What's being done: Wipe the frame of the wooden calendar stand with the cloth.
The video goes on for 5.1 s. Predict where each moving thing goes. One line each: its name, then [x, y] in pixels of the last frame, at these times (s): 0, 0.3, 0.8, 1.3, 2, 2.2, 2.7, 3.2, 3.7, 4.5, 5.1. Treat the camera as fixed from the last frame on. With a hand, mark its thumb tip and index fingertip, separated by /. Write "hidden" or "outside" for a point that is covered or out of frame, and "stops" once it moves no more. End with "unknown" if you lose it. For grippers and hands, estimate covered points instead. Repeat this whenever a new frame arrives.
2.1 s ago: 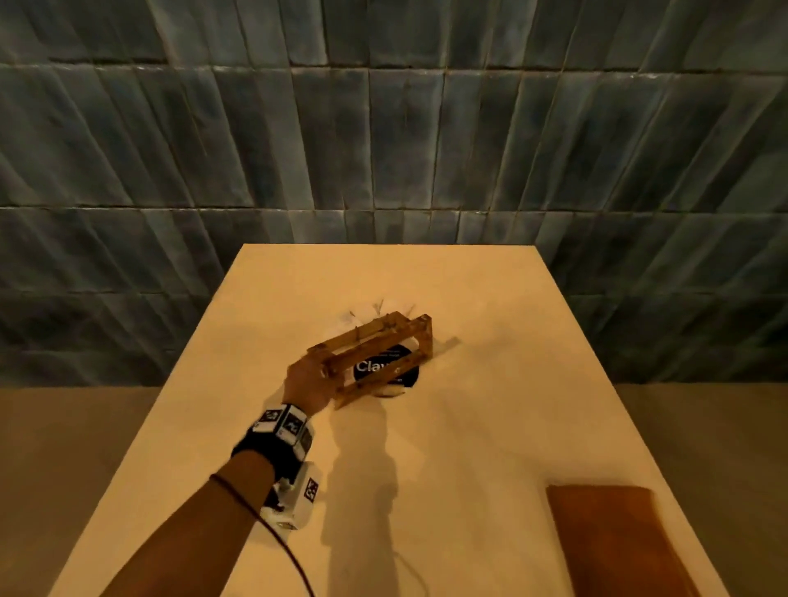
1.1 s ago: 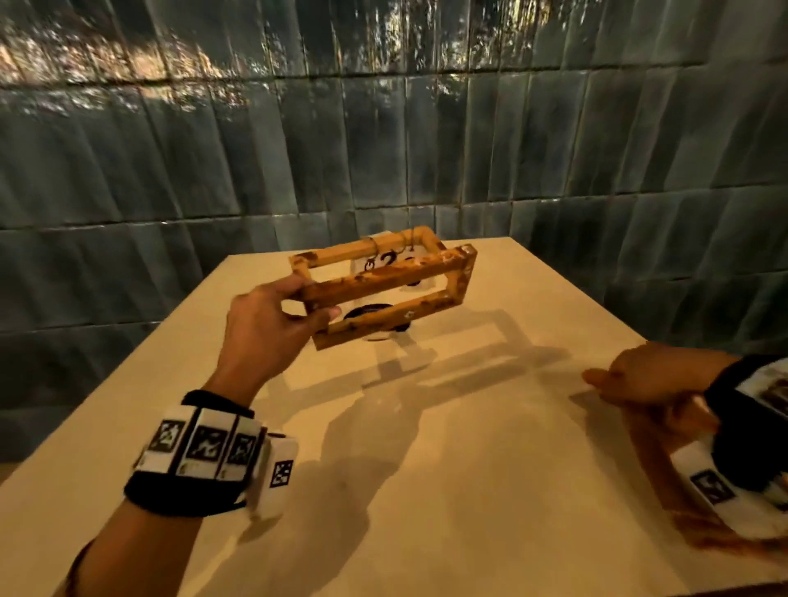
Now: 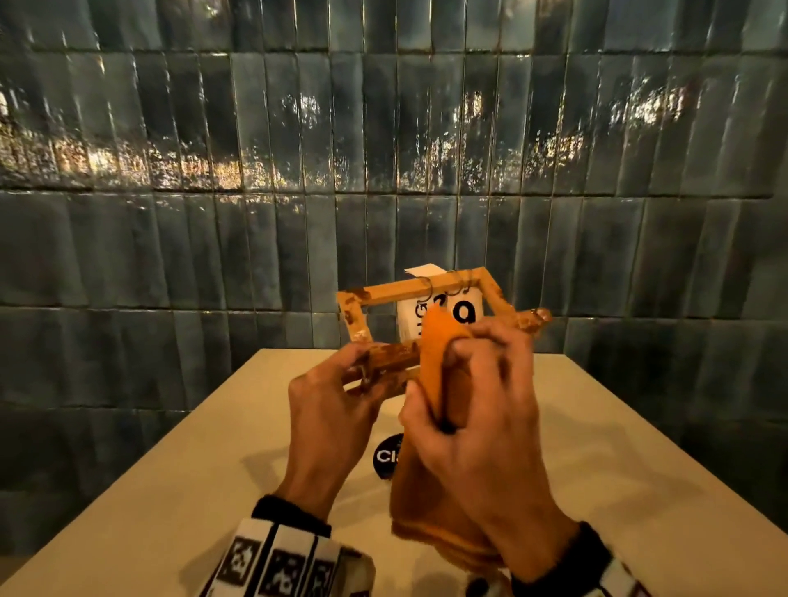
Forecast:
wooden calendar stand: [431, 318] [447, 322] [441, 319] [419, 357] [430, 343] [417, 346] [423, 348] [423, 353] [419, 358] [413, 352] [415, 367]
orange cloth: [431, 443] [396, 431] [438, 336] [439, 368] [431, 495] [509, 488] [508, 332] [492, 337] [494, 338] [452, 478] [553, 442]
left hand: [402, 380]/[403, 349] [392, 383]/[395, 355] [399, 376]/[397, 350] [387, 412]/[377, 384] [386, 411]/[376, 390] [388, 406]/[368, 379] [381, 408]/[374, 386] [383, 419]/[374, 393] [373, 423]/[368, 399] [367, 422]/[359, 393] [354, 387]/[347, 365]
right hand: [403, 389]/[437, 354] [398, 391]/[404, 347] [458, 371]/[456, 336] [464, 406]/[462, 367] [446, 411]/[429, 361] [506, 389]/[507, 336] [547, 380]/[539, 335] [519, 394]/[525, 343] [533, 392]/[530, 343] [469, 406]/[457, 361] [587, 361]/[585, 325]

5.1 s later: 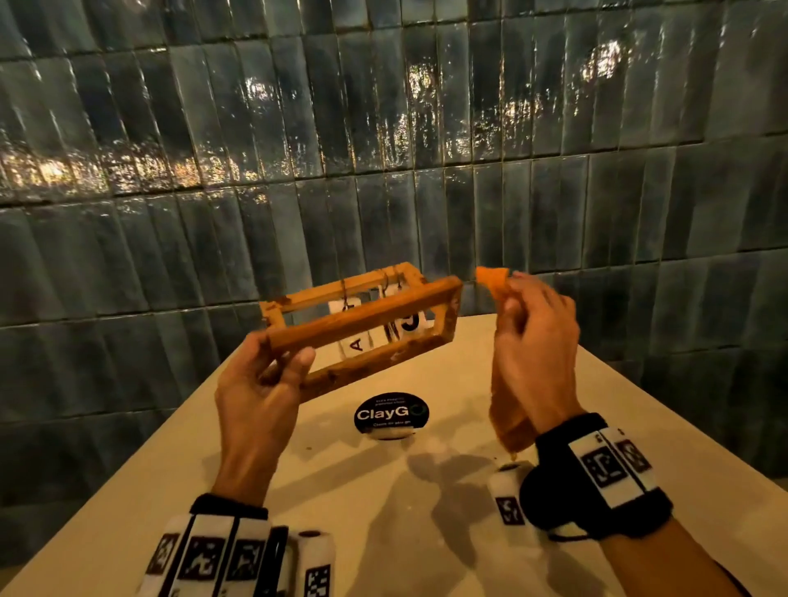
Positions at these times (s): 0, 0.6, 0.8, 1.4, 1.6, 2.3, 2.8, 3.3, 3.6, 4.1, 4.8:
wooden calendar stand: [363, 326] [388, 319] [381, 324] [361, 335] [354, 338] [368, 327] [374, 300] [373, 292] [368, 291] [362, 302] [396, 326]
orange cloth: [505, 382] [486, 360] [453, 359] [420, 371] [434, 376] [470, 377] [405, 432] [406, 433] [424, 416] [505, 371] [505, 388]
left hand: [312, 349]/[303, 331] [325, 309]/[323, 300] [338, 311]/[330, 298] [347, 336]/[334, 312] [352, 338]/[338, 314] [369, 350]/[356, 328] [367, 353]/[357, 329] [357, 355]/[349, 330] [359, 352]/[347, 326] [336, 367]/[321, 339] [322, 335]/[316, 307]
right hand: [509, 304]/[508, 274] [491, 265]/[480, 273] [446, 283]/[465, 256] [413, 288]/[416, 272] [415, 283]/[413, 281] [436, 293]/[426, 289] [353, 331]/[351, 305] [356, 335]/[349, 306] [391, 311]/[383, 283] [485, 271]/[483, 244] [443, 304]/[448, 275]

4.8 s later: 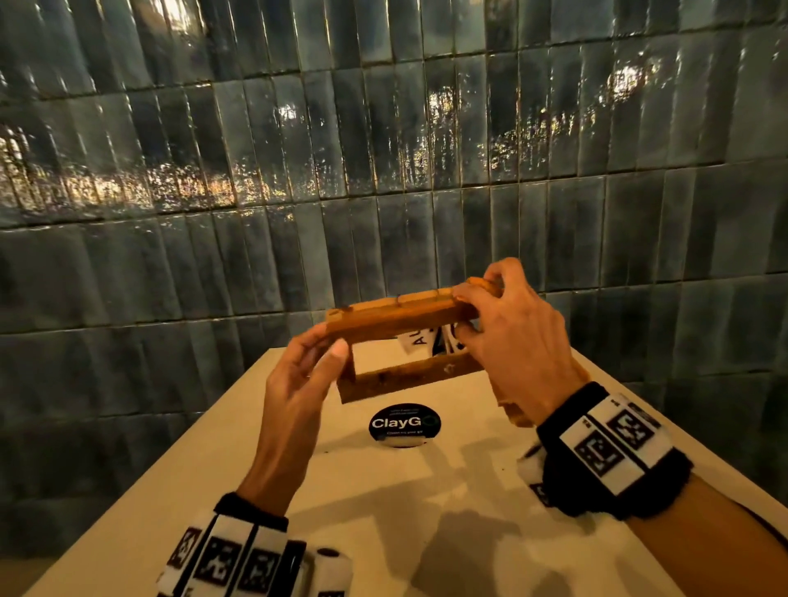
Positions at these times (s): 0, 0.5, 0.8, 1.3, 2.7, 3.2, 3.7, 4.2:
wooden calendar stand: [409, 338] [414, 343] [410, 353] [402, 332] [386, 302] [395, 310] [388, 314] [374, 331]
orange cloth: [510, 400] [498, 405] [552, 378] [499, 364] [424, 361] [463, 352] [457, 367] [503, 350]
left hand: [343, 345]/[338, 320] [404, 309]/[399, 271] [419, 301]/[426, 334] [349, 294]/[390, 318] [376, 306]/[391, 299] [372, 331]/[393, 325] [370, 326]/[391, 327] [324, 317]/[359, 317]
right hand: [453, 320]/[458, 293] [447, 329]/[449, 299] [442, 342]/[435, 307] [477, 291]/[504, 246] [404, 253]/[406, 242] [456, 244]/[460, 239] [439, 266]/[438, 254] [491, 246]/[491, 233]

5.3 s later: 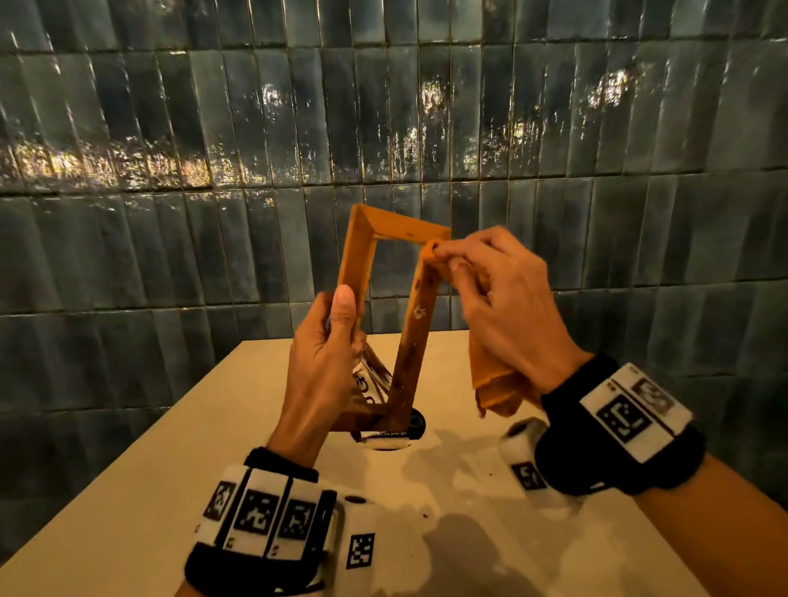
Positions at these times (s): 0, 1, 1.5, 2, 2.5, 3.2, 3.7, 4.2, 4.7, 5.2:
wooden calendar stand: [388, 320] [370, 327] [366, 323] [322, 312] [306, 301] [302, 293] [323, 303] [338, 303] [331, 299] [318, 295]
orange cloth: [495, 369] [453, 380] [452, 366] [434, 484] [423, 482] [451, 473] [439, 446] [451, 438] [440, 411] [408, 406]
left hand: [342, 292]/[363, 309] [329, 284]/[354, 312] [324, 281]/[351, 314] [274, 271]/[310, 298] [255, 261]/[294, 290] [253, 259]/[290, 282] [274, 266]/[309, 288] [291, 266]/[323, 290] [287, 264]/[318, 283] [274, 264]/[309, 281]
right hand: [453, 262]/[433, 251] [417, 289]/[401, 273] [421, 267]/[407, 253] [373, 406]/[354, 387] [367, 389]/[350, 373] [378, 384]/[354, 385] [396, 373]/[372, 364] [405, 344]/[387, 375] [401, 359]/[392, 348] [375, 355]/[388, 310]

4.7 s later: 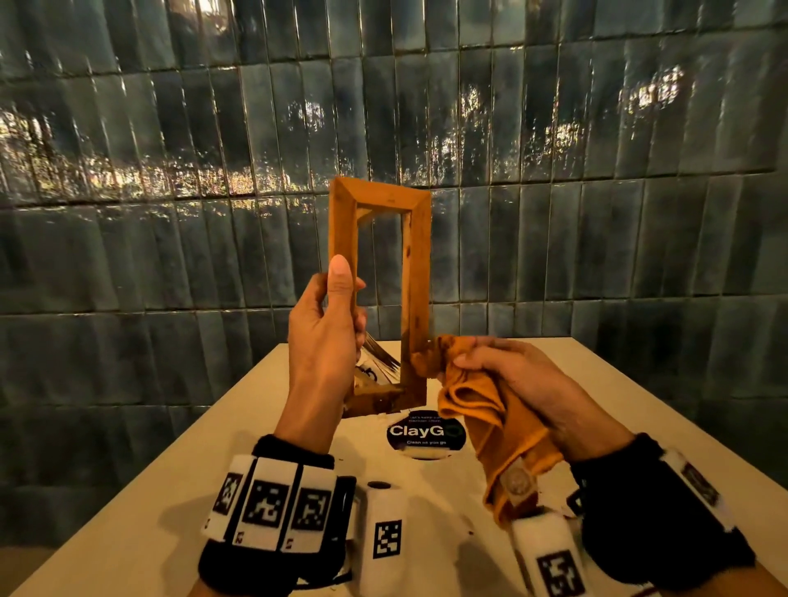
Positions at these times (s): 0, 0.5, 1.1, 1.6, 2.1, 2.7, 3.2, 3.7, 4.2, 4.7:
wooden calendar stand: [380, 295] [368, 291] [381, 293] [433, 318] [398, 273] [395, 269] [399, 263] [396, 254] [406, 246] [368, 277]
orange cloth: [492, 418] [460, 410] [475, 407] [501, 281] [495, 341] [474, 380] [453, 404] [448, 443] [448, 475] [507, 435]
left hand: [337, 259]/[366, 280] [326, 258]/[359, 277] [335, 258]/[371, 278] [392, 278]/[416, 306] [425, 286]/[422, 312] [438, 298]/[427, 304] [414, 280]/[414, 298] [412, 283]/[416, 293] [419, 289]/[416, 286] [346, 275]/[358, 282]
right hand: [449, 361]/[439, 350] [424, 355]/[439, 309] [442, 366]/[454, 323] [478, 219]/[466, 189] [455, 280]/[464, 265] [436, 311]/[446, 293] [416, 331]/[420, 314] [418, 344]/[414, 324] [394, 374]/[399, 346] [449, 346]/[451, 336]

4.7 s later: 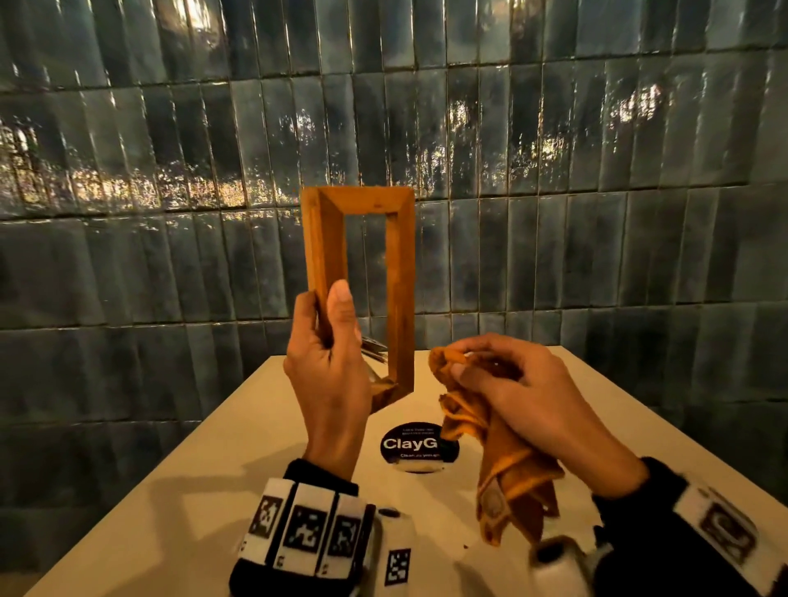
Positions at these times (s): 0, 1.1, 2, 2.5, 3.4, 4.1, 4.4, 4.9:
wooden calendar stand: [361, 295] [323, 299] [333, 304] [328, 299] [376, 312] [374, 307] [345, 301] [336, 300]
orange cloth: [499, 449] [446, 445] [440, 473] [482, 477] [489, 395] [476, 391] [490, 392] [484, 374]
left hand: [339, 294]/[351, 300] [271, 293]/[312, 307] [289, 302]/[331, 313] [286, 296]/[325, 301] [455, 324]/[396, 299] [427, 340]/[393, 305] [385, 325]/[353, 292] [381, 315]/[347, 283]
right hand: [441, 362]/[443, 353] [422, 358]/[414, 339] [409, 385]/[397, 363] [442, 401]/[426, 386] [475, 325]/[458, 312] [477, 330]/[451, 308] [511, 328]/[501, 310] [494, 336]/[500, 304]

